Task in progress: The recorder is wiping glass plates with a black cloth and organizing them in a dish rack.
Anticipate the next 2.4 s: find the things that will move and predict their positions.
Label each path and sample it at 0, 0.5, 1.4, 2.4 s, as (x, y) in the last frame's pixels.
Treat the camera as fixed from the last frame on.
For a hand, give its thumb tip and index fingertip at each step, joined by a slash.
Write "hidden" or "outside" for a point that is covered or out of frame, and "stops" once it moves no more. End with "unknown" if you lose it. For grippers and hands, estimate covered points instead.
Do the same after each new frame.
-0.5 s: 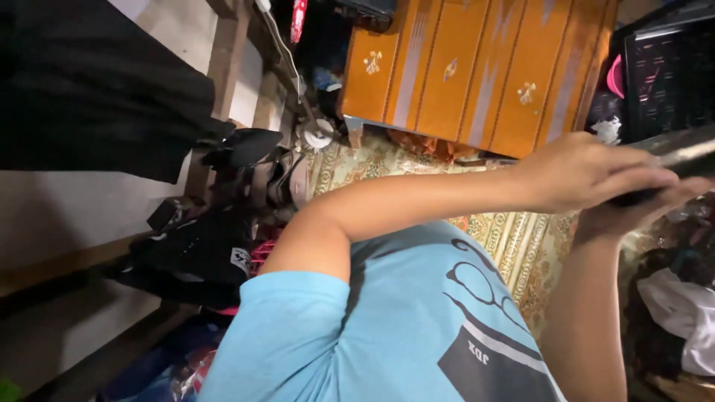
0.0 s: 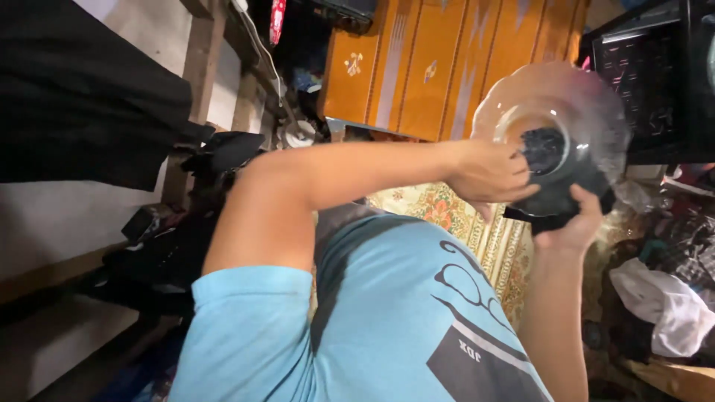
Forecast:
clear glass plate: (547, 136) (553, 177) (567, 201) (541, 218)
black cloth: (562, 188) (550, 211) (563, 240) (547, 252)
left hand: (491, 225)/(534, 183) (531, 187)/(526, 179) (536, 218)/(553, 215) (472, 124)/(470, 124)
right hand: (581, 188)/(580, 159) (567, 214)/(565, 189) (581, 247)/(581, 224) (563, 256)/(566, 231)

